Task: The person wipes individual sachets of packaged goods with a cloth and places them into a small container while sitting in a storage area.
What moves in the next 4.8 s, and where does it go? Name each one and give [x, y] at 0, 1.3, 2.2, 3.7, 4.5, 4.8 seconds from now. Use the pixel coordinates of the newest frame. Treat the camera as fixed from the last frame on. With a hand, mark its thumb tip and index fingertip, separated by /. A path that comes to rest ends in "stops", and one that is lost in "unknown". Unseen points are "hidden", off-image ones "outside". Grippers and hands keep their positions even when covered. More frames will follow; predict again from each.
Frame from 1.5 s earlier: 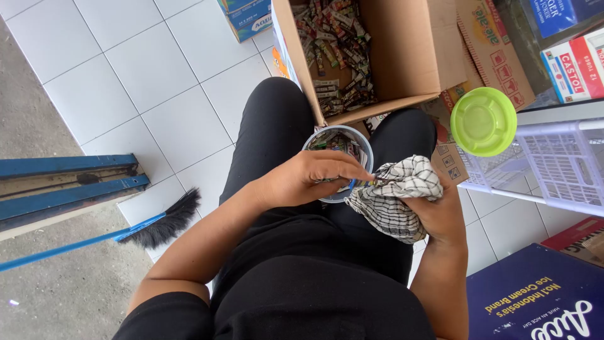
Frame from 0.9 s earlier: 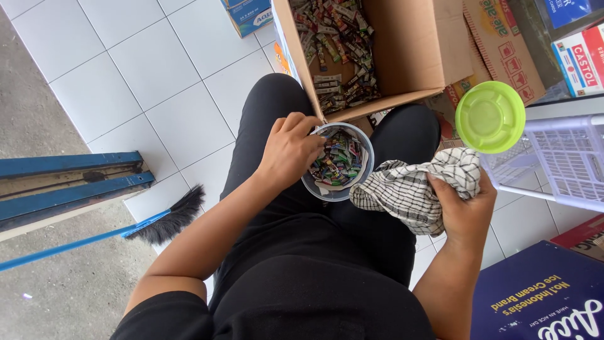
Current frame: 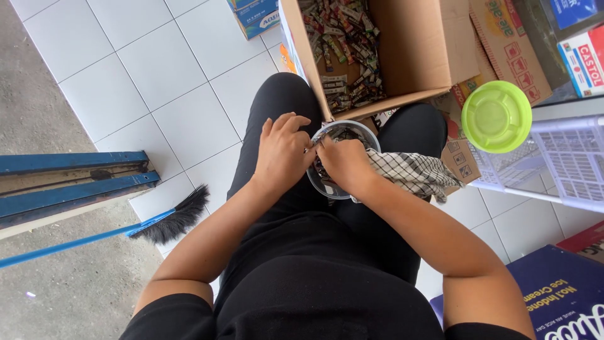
checkered cloth: [411, 176] [411, 178] [432, 171] [381, 180] [398, 217] [393, 215]
clear round plastic container: [343, 159] [343, 159] [343, 159] [326, 152] [350, 166] [353, 158]
left hand: [313, 149]/[306, 151] [321, 153]/[322, 150] [324, 101]/[329, 90] [325, 123]/[330, 112] [312, 150]/[319, 153] [321, 140]/[323, 126]
right hand: [330, 153]/[327, 145] [430, 161]/[437, 125] [361, 164]/[360, 163] [381, 133]/[376, 135] [400, 166]/[396, 154] [402, 163]/[397, 149]

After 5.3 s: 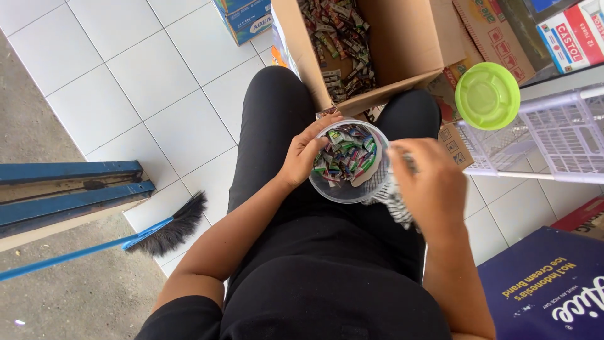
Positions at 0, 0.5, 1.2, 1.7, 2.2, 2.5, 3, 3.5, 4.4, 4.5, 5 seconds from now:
checkered cloth: [392, 194] [411, 174] [411, 170] [416, 168] [415, 167] [423, 171] [432, 111] [437, 106] [468, 111] [429, 121] [401, 172]
small bunch of stick sachets: hidden hidden hidden hidden hidden hidden hidden hidden [402, 81] [398, 92] [372, 155]
left hand: [323, 142]/[339, 122] [317, 140]/[339, 112] [318, 139]/[339, 112] [322, 147]/[340, 116] [318, 143]/[334, 115] [322, 132]/[328, 109] [383, 23]/[387, 18] [384, 41]/[385, 38] [406, 75]/[408, 83] [412, 122]/[418, 116] [388, 168]/[394, 145]
right hand: [390, 149]/[395, 143] [350, 139]/[352, 132] [336, 144]/[335, 139] [354, 136]/[351, 127] [346, 140]/[348, 128] [344, 139]/[350, 124] [450, 95]/[462, 76] [421, 91]/[433, 76] [472, 106]/[513, 64] [421, 123]/[440, 81] [405, 155]/[401, 146]

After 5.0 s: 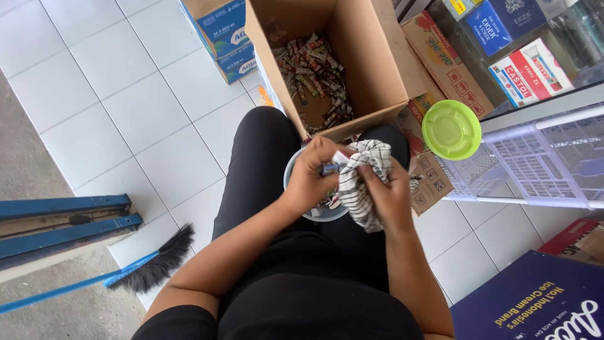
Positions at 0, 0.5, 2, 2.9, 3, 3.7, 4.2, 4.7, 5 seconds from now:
checkered cloth: [363, 179] [372, 214] [339, 172] [380, 212] [382, 201] [376, 194] [390, 171] [374, 181] [387, 194]
small bunch of stick sachets: [335, 164] [332, 181] [270, 200] [282, 178] [283, 176] [285, 166] [256, 172] [273, 177] [284, 180]
pink and white stick sachet: hidden [342, 179] [290, 160] [331, 191] [342, 194] [351, 159] [346, 160] [342, 161] [364, 175]
left hand: [350, 175]/[352, 155] [349, 197]/[351, 190] [285, 157]/[295, 151] [306, 177]/[312, 174] [317, 198]/[323, 192] [293, 166]/[294, 154] [245, 143]/[258, 128] [314, 184]/[314, 155] [323, 187]/[330, 168]
right hand: [365, 164]/[362, 157] [369, 211]/[370, 188] [339, 158]/[339, 134] [373, 210]/[369, 193] [383, 184]/[373, 172] [375, 176]/[381, 163] [332, 158]/[332, 156] [370, 155]/[368, 153] [391, 167]/[389, 161]

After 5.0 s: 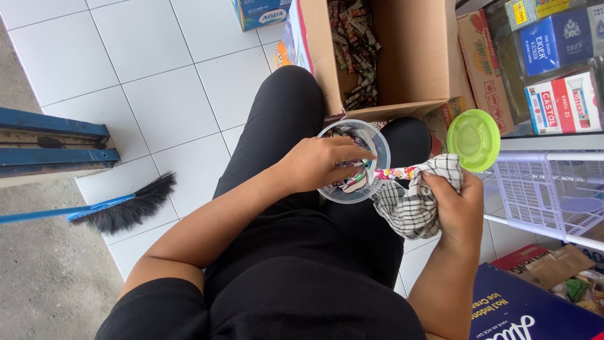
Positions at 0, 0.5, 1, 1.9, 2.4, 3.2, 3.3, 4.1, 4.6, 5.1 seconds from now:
checkered cloth: [415, 198] [409, 202] [382, 175] [386, 182] [374, 219] [385, 215] [397, 211] [398, 174] [352, 190] [397, 197]
small bunch of stick sachets: [320, 157] [340, 168] [308, 111] hidden hidden hidden hidden hidden hidden hidden
pink and white stick sachet: [396, 174] [383, 174] [366, 140] hidden hidden hidden hidden hidden hidden hidden
brown sachet with blue ends: hidden hidden hidden [354, 144] [362, 191] [359, 175] [342, 157] hidden hidden hidden
brown sachet with blue ends: hidden hidden hidden hidden hidden hidden hidden [287, 143] [335, 144] [359, 156]
left hand: [359, 175]/[373, 157] [361, 180]/[375, 172] [308, 110]/[319, 95] [357, 155]/[360, 147] [358, 195]/[369, 188] [350, 170]/[353, 164] [329, 143]/[328, 142] [279, 128]/[285, 98] [335, 133]/[341, 122] [343, 132]/[358, 132]
right hand: [428, 172]/[427, 166] [410, 191]/[422, 157] [389, 161]/[385, 142] [381, 167]/[384, 139] [361, 218]/[351, 208] [375, 212]/[379, 197] [386, 205]/[393, 183] [350, 141]/[344, 135] [345, 183]/[350, 156] [404, 181]/[413, 160]

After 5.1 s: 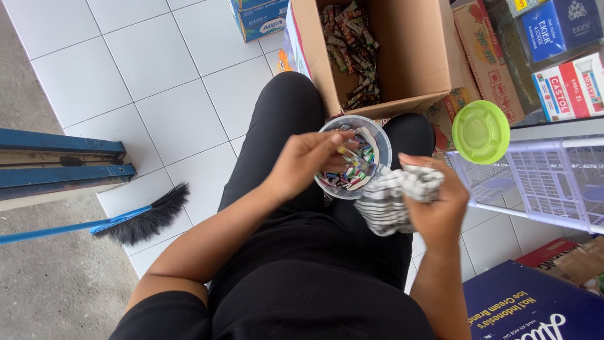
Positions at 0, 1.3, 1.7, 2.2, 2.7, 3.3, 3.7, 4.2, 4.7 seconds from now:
checkered cloth: [394, 196] [369, 192] [365, 191] [397, 182] [443, 174] [443, 168] [445, 166] [449, 165] [433, 172]
brown sachet with blue ends: [355, 159] [340, 162] [341, 158] hidden hidden hidden hidden hidden hidden
left hand: [336, 136]/[352, 135] [321, 159]/[332, 148] [319, 152]/[331, 146] [280, 130]/[289, 117] [354, 61]/[362, 49] [357, 118]/[344, 95] [356, 113]/[346, 108] [353, 102]/[342, 100] [342, 59]/[327, 51]
right hand: [401, 180]/[407, 159] [366, 172]/[364, 156] [364, 177]/[360, 155] [331, 158]/[328, 159] [432, 167]/[431, 146] [477, 149]/[462, 146] [476, 146]/[462, 144] [481, 143]/[470, 141] [471, 147]/[460, 146]

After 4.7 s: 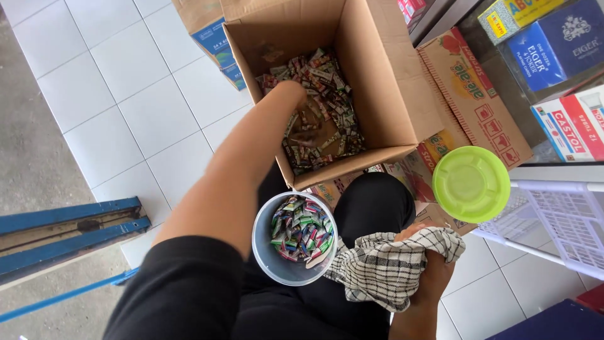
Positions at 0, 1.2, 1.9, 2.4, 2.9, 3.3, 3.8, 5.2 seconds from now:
checkered cloth: [392, 264] [387, 279] [394, 297] [296, 296] [334, 303] [303, 335] [281, 330] [337, 306]
clear round plastic container: [295, 238] [295, 238] [295, 238] [295, 238] [295, 238] [295, 238] [295, 238] [307, 254]
bunch of white stick sachets: hidden [320, 111] [295, 101] [272, 243] [244, 268] [230, 278] [203, 255] [255, 240]
pink and white stick sachet: hidden hidden hidden [314, 254] [378, 272] [269, 302] [255, 274] hidden
left hand: [310, 118]/[297, 109] [312, 127]/[309, 110] [306, 112]/[308, 98] [282, 274]/[293, 261] [264, 304]/[273, 284] [249, 313]/[255, 299] [224, 267]/[232, 260] [255, 259]/[259, 245]
right hand: [433, 234]/[422, 230] [427, 248]/[421, 241] [442, 283]/[448, 271] [285, 272]/[280, 256] [342, 280]/[335, 266] [299, 324]/[291, 293] [278, 302]/[273, 290] [336, 276]/[337, 253]

